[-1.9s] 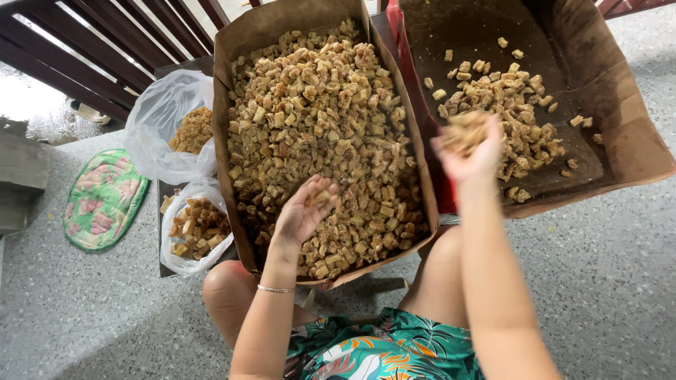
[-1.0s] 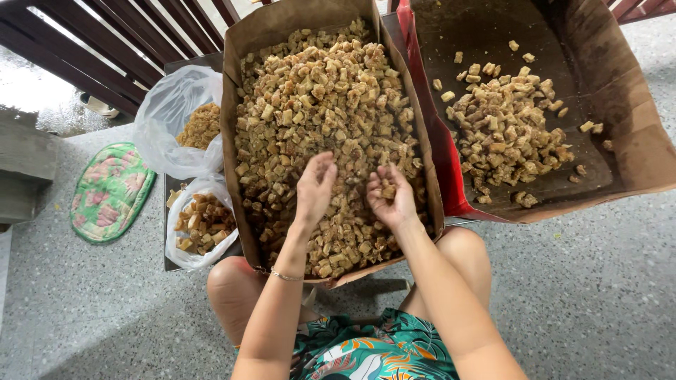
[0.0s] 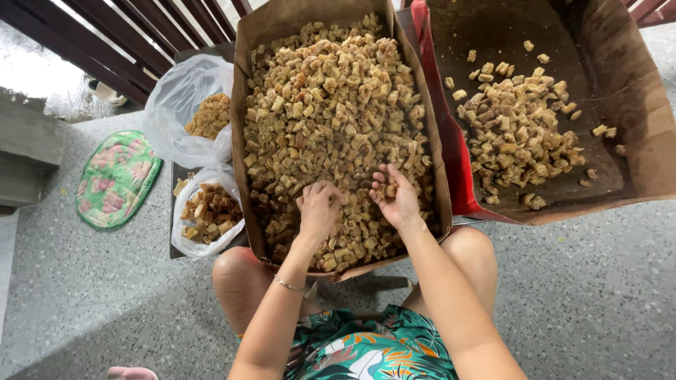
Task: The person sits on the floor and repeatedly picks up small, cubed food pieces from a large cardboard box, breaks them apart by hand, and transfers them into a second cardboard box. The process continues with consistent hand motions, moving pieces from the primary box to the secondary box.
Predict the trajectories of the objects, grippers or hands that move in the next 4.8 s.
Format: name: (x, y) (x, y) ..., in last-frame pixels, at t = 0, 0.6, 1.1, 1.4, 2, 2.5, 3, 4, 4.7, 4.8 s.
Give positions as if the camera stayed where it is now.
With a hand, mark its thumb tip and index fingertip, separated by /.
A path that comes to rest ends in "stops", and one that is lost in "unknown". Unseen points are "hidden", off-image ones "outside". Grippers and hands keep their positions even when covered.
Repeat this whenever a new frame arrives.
handful of golden fried food cubes: (390, 189) (376, 197) (368, 200) (379, 196) (389, 192) (387, 188) (384, 189) (374, 196) (381, 191) (377, 187)
left hand: (339, 201)/(341, 199) (348, 190)/(343, 178) (345, 182)/(346, 173) (284, 184)/(284, 174) (221, 191)/(219, 181) (336, 218)/(339, 197) (332, 201)/(330, 181) (367, 177)/(373, 174) (370, 180)/(371, 152) (359, 168)/(364, 146)
right hand: (394, 167)/(385, 169) (376, 174)/(367, 174) (365, 181)/(356, 180) (382, 177)/(372, 173) (393, 172)/(385, 168) (399, 166)/(384, 166) (396, 168)/(380, 167) (391, 164)/(364, 171) (399, 163)/(368, 166) (401, 162)/(370, 162)

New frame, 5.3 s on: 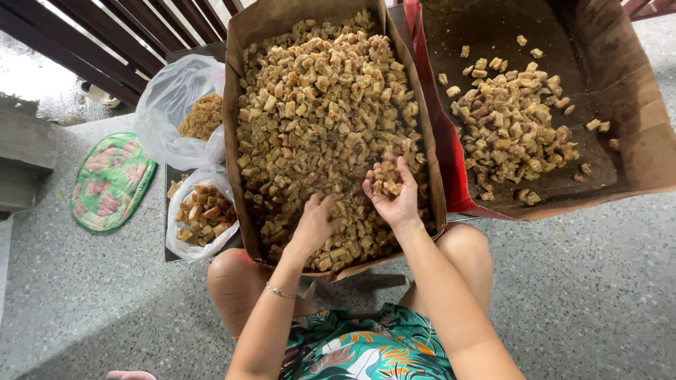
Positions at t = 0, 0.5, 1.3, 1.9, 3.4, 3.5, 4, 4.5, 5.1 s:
handful of golden fried food cubes: (386, 179) (366, 184) (364, 188) (365, 198) (361, 196) (363, 193) (380, 182) (427, 162) (521, 77)
few golden fried food cubes: hidden hidden hidden hidden (331, 168) (331, 168) (342, 177) (340, 186) (342, 187)
left hand: (344, 219)/(336, 192) (331, 171)/(355, 166) (349, 169)/(354, 167) (357, 175)/(352, 174) (336, 161)/(346, 173) (337, 158)/(346, 169) (338, 161)/(340, 153) (341, 182)/(344, 175) (341, 179)/(345, 174)
right hand: (402, 159)/(390, 158) (385, 162)/(370, 165) (372, 171)/(359, 170) (365, 174)/(356, 177) (366, 178)/(347, 175) (375, 171)/(353, 168) (392, 162)/(375, 158) (447, 143)/(425, 135) (582, 44)/(548, 51)

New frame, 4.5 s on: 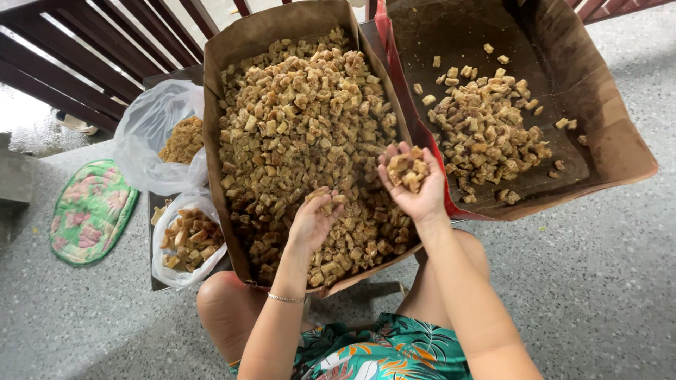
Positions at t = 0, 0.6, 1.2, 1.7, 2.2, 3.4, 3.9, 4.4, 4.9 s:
handful of golden fried food cubes: (407, 170) (488, 83) hidden hidden hidden hidden hidden hidden hidden
few golden fried food cubes: (325, 198) (327, 200) (335, 189) (331, 192) (334, 192) (334, 191) (336, 191) (345, 195) (338, 195)
left hand: (325, 195)/(328, 188) (325, 192)/(329, 186) (329, 182)/(336, 172) (318, 181)/(340, 177) (322, 187)/(333, 182) (333, 200)/(328, 174) (330, 195)/(330, 178) (323, 189)/(331, 180) (327, 191)/(335, 185)
right hand: (424, 150)/(402, 144) (540, 50)/(511, 58) (368, 167)/(347, 172) (348, 186)/(338, 177) (347, 191)/(339, 179) (347, 188)/(338, 184) (346, 193)/(338, 187) (367, 172)/(345, 184) (343, 194)/(334, 190)

